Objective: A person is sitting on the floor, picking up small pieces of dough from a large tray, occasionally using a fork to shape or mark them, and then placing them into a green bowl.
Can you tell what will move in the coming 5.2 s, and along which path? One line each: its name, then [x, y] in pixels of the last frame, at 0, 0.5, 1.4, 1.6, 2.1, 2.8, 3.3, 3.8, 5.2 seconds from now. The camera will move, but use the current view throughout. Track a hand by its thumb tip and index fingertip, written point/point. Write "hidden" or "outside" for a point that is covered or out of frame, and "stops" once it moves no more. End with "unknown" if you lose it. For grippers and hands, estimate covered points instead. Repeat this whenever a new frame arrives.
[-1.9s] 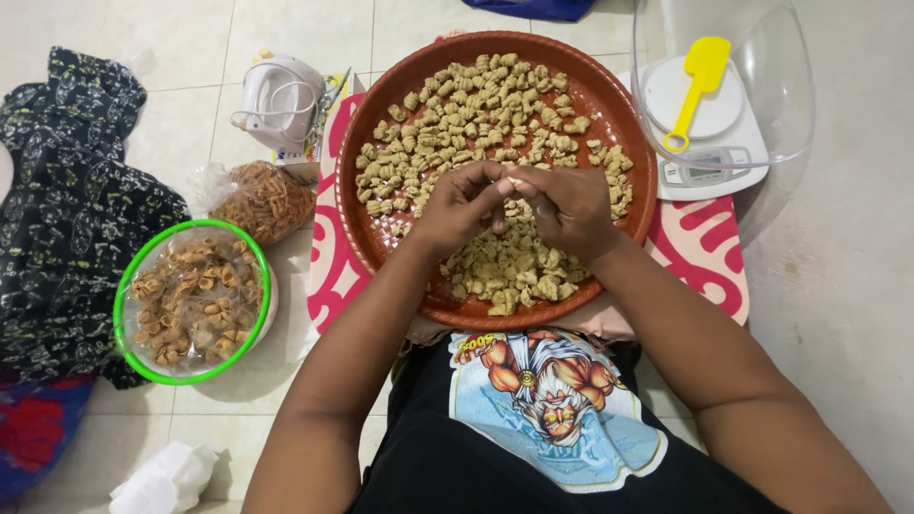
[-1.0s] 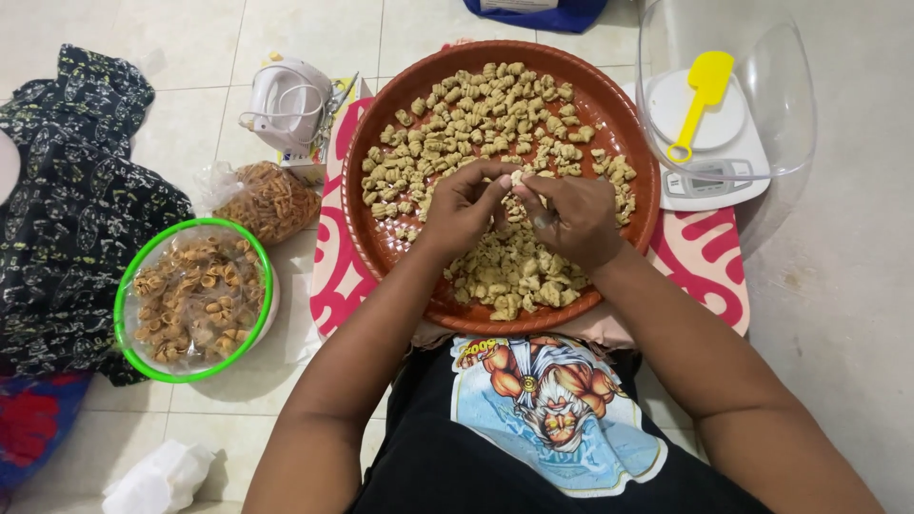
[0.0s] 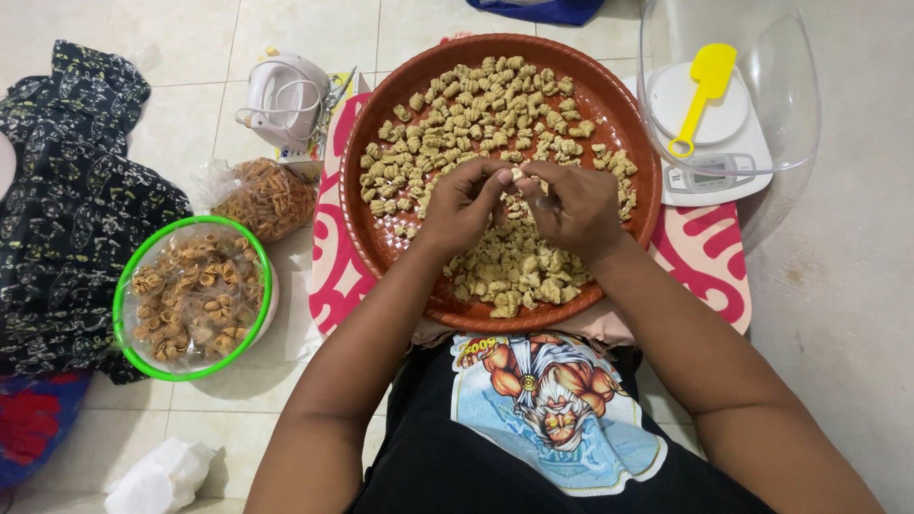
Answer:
left hand: [501, 176]/[518, 175] [499, 177]/[515, 180] [504, 181]/[529, 172] [507, 183]/[523, 179] [509, 187]/[520, 187] [517, 187]/[515, 179] [517, 180]/[511, 169] [506, 168]/[516, 174] [530, 204]/[515, 200]
right hand: [523, 180]/[525, 163] [526, 177]/[520, 170] [527, 181]/[511, 162] [525, 184]/[512, 164] [525, 183]/[514, 169] [543, 183]/[521, 168] [579, 145]/[558, 140] [634, 144]/[583, 157] [638, 134]/[585, 148]

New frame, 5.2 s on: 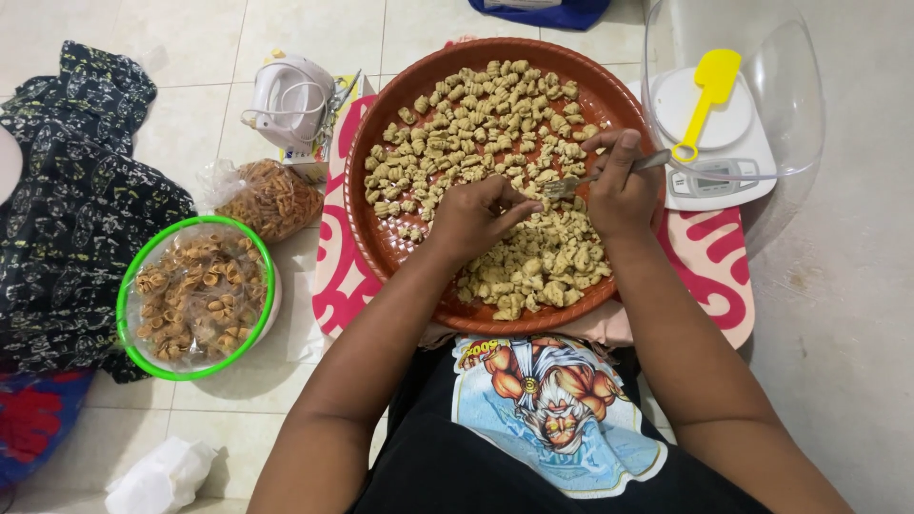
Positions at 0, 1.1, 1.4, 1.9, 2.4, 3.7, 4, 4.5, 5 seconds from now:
metal fork: [606, 173] [589, 191] [593, 191] [571, 190] [522, 182] [502, 171] [514, 164] [523, 168] [531, 174]
left hand: [532, 205]/[517, 201] [515, 192]/[530, 180] [531, 207]/[549, 202] [536, 209]/[546, 195] [487, 163]/[489, 138] [468, 149]/[459, 120] [468, 149]/[475, 132] [473, 154]/[475, 138] [481, 151]/[482, 137]
right hand: [641, 135]/[587, 149] [627, 151]/[572, 162] [633, 157]/[577, 165] [582, 163]/[552, 178] [516, 209]/[508, 186] [520, 210]/[500, 185] [541, 196]/[510, 174] [536, 188]/[514, 151] [543, 184]/[521, 167]

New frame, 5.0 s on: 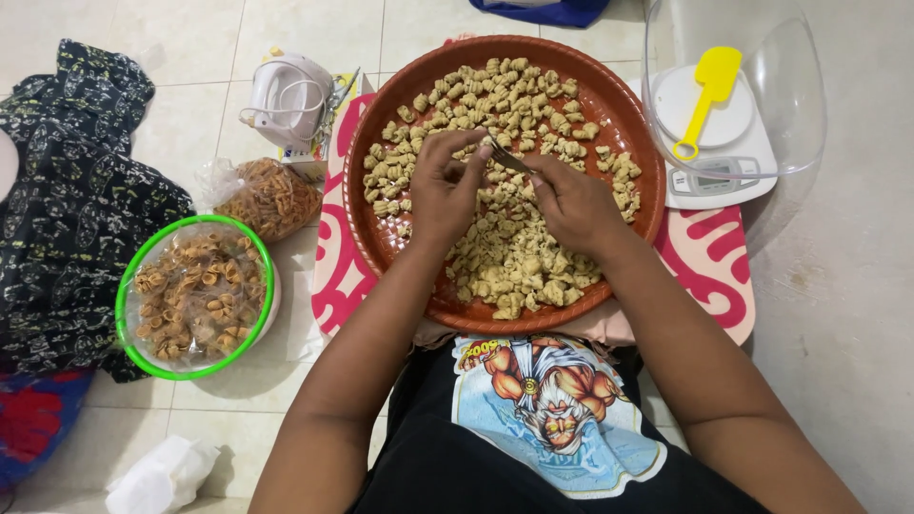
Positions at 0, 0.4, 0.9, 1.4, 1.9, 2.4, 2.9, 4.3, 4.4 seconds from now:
metal fork: [531, 171] [552, 176] [557, 183] [555, 184] stops
small piece of dough: [487, 141] [519, 158] [518, 164] [516, 169] [515, 175] hidden hidden hidden hidden
left hand: [481, 148]/[482, 134] [513, 173]/[520, 162] [517, 184]/[525, 176] [515, 185]/[518, 169] [505, 180]/[510, 167] [510, 189]/[520, 178] [508, 196]/[518, 181] [517, 191]/[527, 178] [518, 190]/[526, 183]
right hand: [544, 182]/[522, 164] [557, 178]/[555, 178] [544, 177]/[560, 188] [533, 176]/[552, 188] [537, 173]/[552, 189] [532, 179]/[551, 196] [523, 184]/[550, 207] [531, 177]/[552, 211] [534, 177]/[554, 208]

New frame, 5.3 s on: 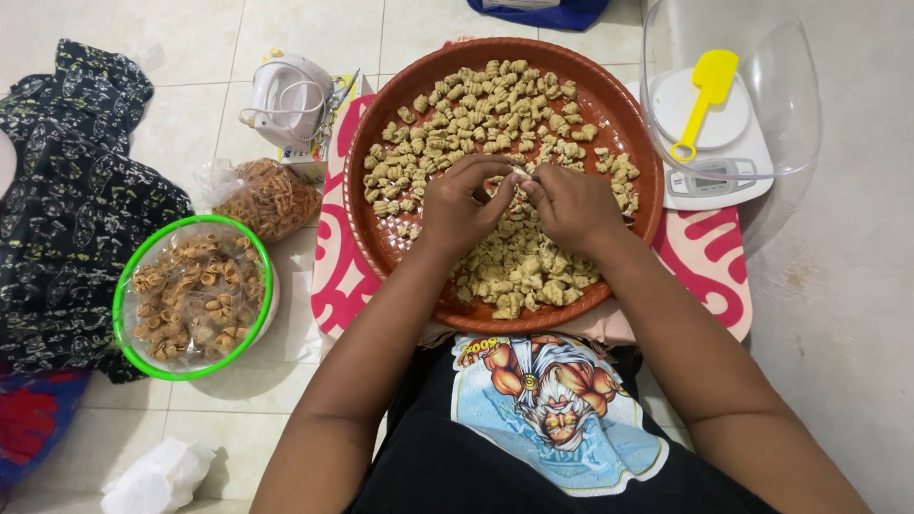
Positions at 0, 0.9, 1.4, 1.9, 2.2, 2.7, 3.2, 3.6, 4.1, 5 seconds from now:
metal fork: [540, 186] [538, 186] [539, 192] [537, 191] [540, 193] [540, 188] [540, 183] [540, 187] [532, 186] [528, 200]
small piece of dough: [517, 171] [514, 173] [512, 179] [510, 184] [512, 181] [516, 176] [507, 160] [504, 170] [501, 176] [495, 183]
left hand: [509, 171]/[507, 170] [507, 174]/[509, 189] [500, 170]/[511, 186] [516, 183]/[504, 205] [515, 178]/[511, 205] [510, 179]/[517, 195] [497, 168]/[511, 178] [502, 175]/[528, 180] [493, 164]/[530, 180] [476, 157]/[524, 183]
right hand: [531, 177]/[541, 193] [521, 186]/[536, 196] [522, 184]/[541, 202] [518, 197]/[533, 205] [520, 186]/[540, 208] [530, 180]/[544, 204] [538, 171]/[537, 198] [532, 182]/[532, 204] [518, 186]/[530, 199] [522, 191]/[525, 219]

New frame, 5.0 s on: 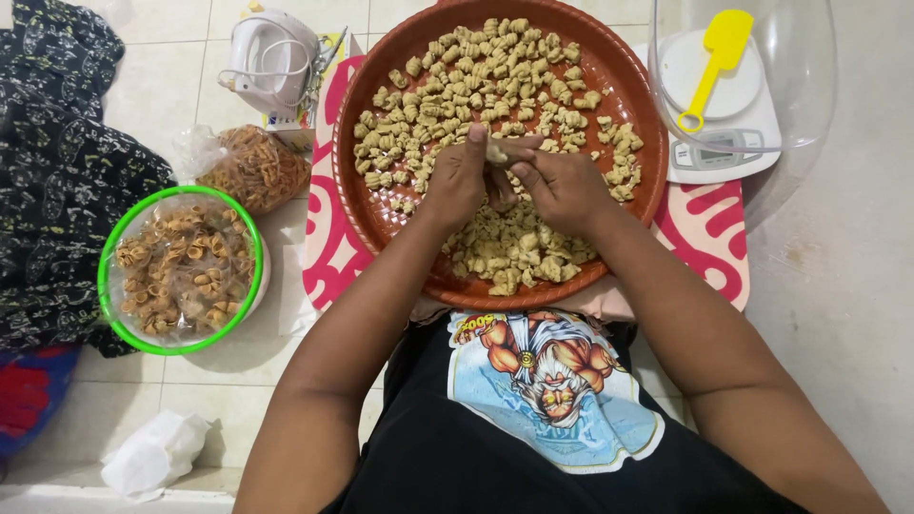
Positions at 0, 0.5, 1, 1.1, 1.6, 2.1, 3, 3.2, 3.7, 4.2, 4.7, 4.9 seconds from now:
metal fork: [528, 168] [529, 158] [551, 167] [551, 168] [553, 170] hidden hidden hidden [547, 158] [548, 152] stops
left hand: [475, 121]/[525, 151] [476, 124]/[532, 109] [515, 162]/[521, 154] [514, 163]/[519, 157] [524, 176]/[530, 167] [528, 170]/[537, 161] [526, 177]/[528, 165] [522, 177]/[524, 168] [505, 157]/[499, 142] [495, 145]/[489, 138] [494, 148]/[493, 148] [487, 140]/[491, 145]
right hand: [523, 159]/[525, 189] [523, 151]/[534, 180] [541, 147]/[561, 189] [542, 146]/[563, 189] [547, 142]/[565, 189] [544, 153]/[557, 196] [537, 162]/[552, 204] [536, 165]/[557, 206] [534, 145]/[549, 168] [534, 148]/[540, 149] stops

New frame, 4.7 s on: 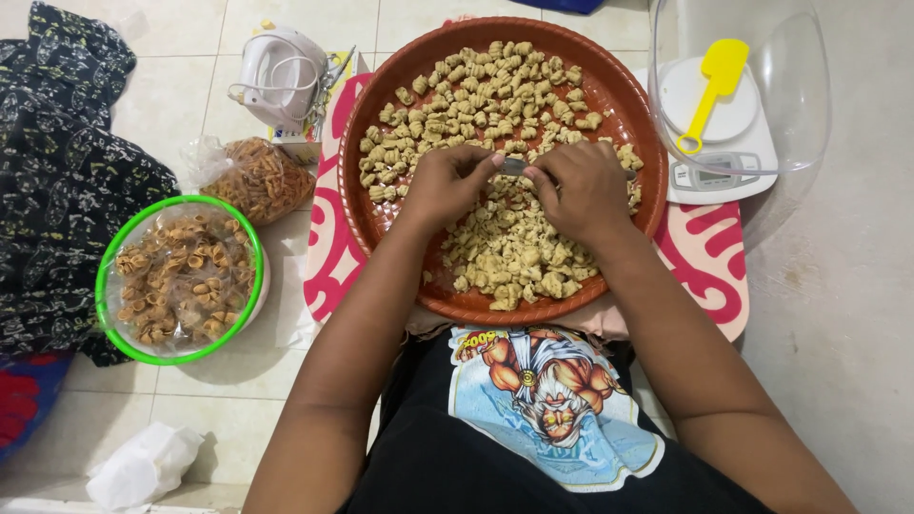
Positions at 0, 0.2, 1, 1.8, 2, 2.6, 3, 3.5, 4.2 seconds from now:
metal fork: [548, 170] [549, 169] [545, 173] [551, 161] [552, 161] [550, 164] [559, 161] [575, 149] [586, 167]
small piece of dough: [487, 165] [487, 166] [489, 168] [489, 158] [490, 158] [486, 168] [489, 161] [478, 137] [543, 140]
left hand: [498, 165]/[496, 165] [492, 157]/[495, 162] [487, 140]/[509, 160] [470, 132]/[499, 150] [468, 131]/[492, 148] [477, 143]/[506, 151] [478, 157]/[500, 147] [485, 145]/[472, 130] [561, 134]/[541, 99]
right hand: [532, 169]/[538, 168] [531, 166]/[537, 169] [528, 168]/[534, 171] [536, 159]/[541, 164] [536, 159]/[541, 165] [534, 164]/[540, 167] [540, 161]/[547, 162] [554, 147]/[562, 151] [555, 145]/[562, 153]

